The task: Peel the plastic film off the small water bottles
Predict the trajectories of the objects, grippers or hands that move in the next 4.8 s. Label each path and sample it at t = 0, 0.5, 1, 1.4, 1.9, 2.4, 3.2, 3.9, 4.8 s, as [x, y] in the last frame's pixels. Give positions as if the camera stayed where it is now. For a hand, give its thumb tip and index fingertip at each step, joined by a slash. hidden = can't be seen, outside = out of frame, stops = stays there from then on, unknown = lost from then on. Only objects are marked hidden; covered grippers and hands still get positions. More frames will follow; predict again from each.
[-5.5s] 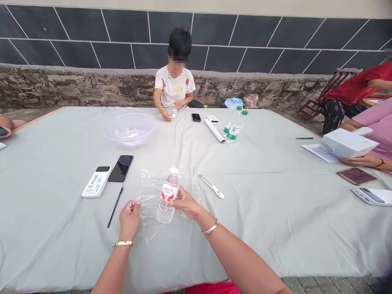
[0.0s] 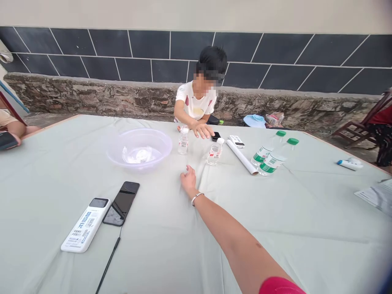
small water bottle with red label: [183, 141] [178, 139] [194, 280] hidden hidden hidden hidden hidden hidden
clear plastic film: [183, 140] [183, 138] [197, 204] outside outside outside [186, 293] outside outside
white utility knife: [244, 248] [244, 248] [244, 248] [244, 248] [244, 248] [240, 246] outside [259, 280] [259, 280]
right hand: [183, 174]/[185, 165] [178, 148]/[187, 144] [188, 216]/[194, 203] outside outside [249, 260]/[246, 255] outside [197, 269]/[199, 286] outside

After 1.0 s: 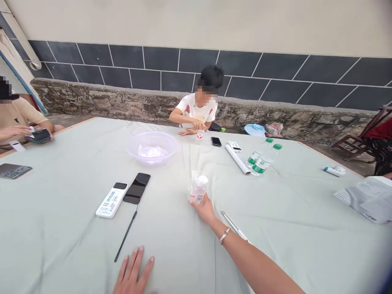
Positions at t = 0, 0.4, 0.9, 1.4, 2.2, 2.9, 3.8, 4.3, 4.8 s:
small water bottle with red label: [198, 190] [208, 253] [198, 275] [189, 243] [188, 243] [193, 251] [189, 249] [188, 249] [194, 259]
clear plastic film: [198, 188] [209, 250] [198, 272] [190, 241] [189, 241] [195, 252] [199, 262] [202, 264] [206, 282]
white utility knife: [235, 226] [235, 226] [235, 226] [231, 226] outside [242, 242] stops
left hand: [153, 283]/[156, 257] [165, 270]/[165, 257] [187, 251]/[195, 254] [184, 238]/[175, 228] [179, 237]/[175, 227] [191, 244]/[180, 231] [189, 244]/[175, 232] [185, 240]/[179, 235] [187, 251]/[186, 228]
right hand: [190, 200]/[196, 192] [200, 254]/[199, 252] [203, 260]/[195, 265] [237, 234]/[235, 232] outside [196, 234]/[197, 249] [199, 289]/[197, 264] [211, 282]/[202, 280] [219, 278]/[201, 251]

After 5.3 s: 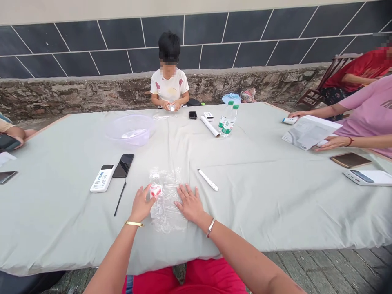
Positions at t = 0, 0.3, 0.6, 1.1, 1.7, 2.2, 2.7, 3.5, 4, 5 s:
small water bottle with red label: [156, 194] [150, 193] [146, 195] [148, 196] [163, 192] [186, 161] [195, 149] [194, 148] [194, 148] [189, 132]
clear plastic film: [168, 200] [167, 200] [167, 200] [168, 197] [170, 201] [172, 202] [168, 201] [167, 181] [156, 173] [144, 143]
left hand: [155, 195]/[151, 184] [162, 196]/[151, 184] [147, 196]/[139, 187] [140, 195]/[141, 193] [147, 200]/[151, 196] [143, 204]/[147, 193] [140, 199]/[143, 202] [161, 175]/[160, 186] [158, 165]/[156, 170] unknown

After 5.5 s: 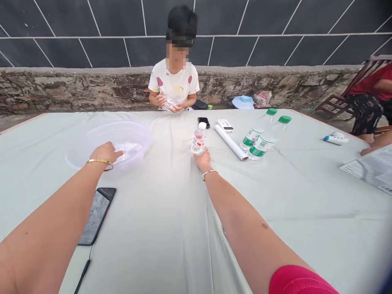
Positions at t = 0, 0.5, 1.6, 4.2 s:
small water bottle with red label: [170, 104] [170, 104] [170, 104] [158, 179]
clear plastic film: hidden hidden [158, 140] [164, 169]
left hand: [122, 153]/[113, 152] [153, 240]/[157, 227] outside/[148, 267] outside/[149, 282]
right hand: [195, 154]/[203, 147] [184, 206]/[188, 191] [187, 254]/[188, 229] [167, 180]/[174, 174]

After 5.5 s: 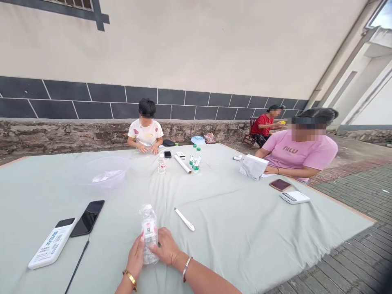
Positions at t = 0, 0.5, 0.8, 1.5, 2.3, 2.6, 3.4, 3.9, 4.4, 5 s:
small water bottle with red label: [149, 235] [144, 235] [144, 236] [143, 238] [143, 237] [145, 239] [137, 237] [127, 237] [124, 240] [128, 244]
clear plastic film: [149, 232] [143, 233] [143, 235] [142, 238] [142, 237] [144, 236] [144, 233] [143, 234] [139, 229] [136, 230]
white utility knife: [184, 220] [181, 215] [177, 211] [160, 222] [180, 211] [178, 216] [182, 217] stops
left hand: [141, 236]/[145, 233] [142, 234]/[139, 234] [141, 236]/[142, 237] [136, 237]/[141, 238] [136, 237]/[139, 238] [138, 237]/[138, 236] [134, 230]/[130, 235] [124, 230]/[119, 225] [129, 237]/[119, 226] [120, 237]/[118, 237]

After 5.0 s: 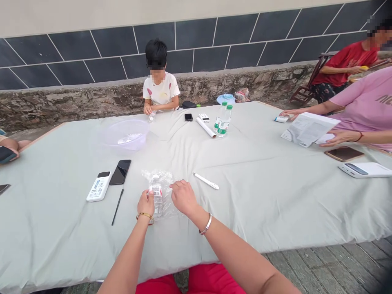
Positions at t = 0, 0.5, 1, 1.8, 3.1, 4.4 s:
small water bottle with red label: [156, 197] [153, 196] [175, 189] [186, 172] [185, 164] [188, 158]
clear plastic film: [162, 189] [163, 194] [152, 200] [151, 192] [164, 189] [130, 137]
left hand: [150, 191]/[148, 190] [144, 195]/[145, 202] [136, 199]/[136, 194] [125, 209]/[127, 214] [161, 186]/[161, 197] [144, 148]/[143, 148]
right hand: [174, 191]/[170, 188] [145, 197]/[155, 188] [173, 193]/[173, 182] [181, 177]/[187, 165] [167, 187]/[167, 188] [184, 164]/[188, 158]

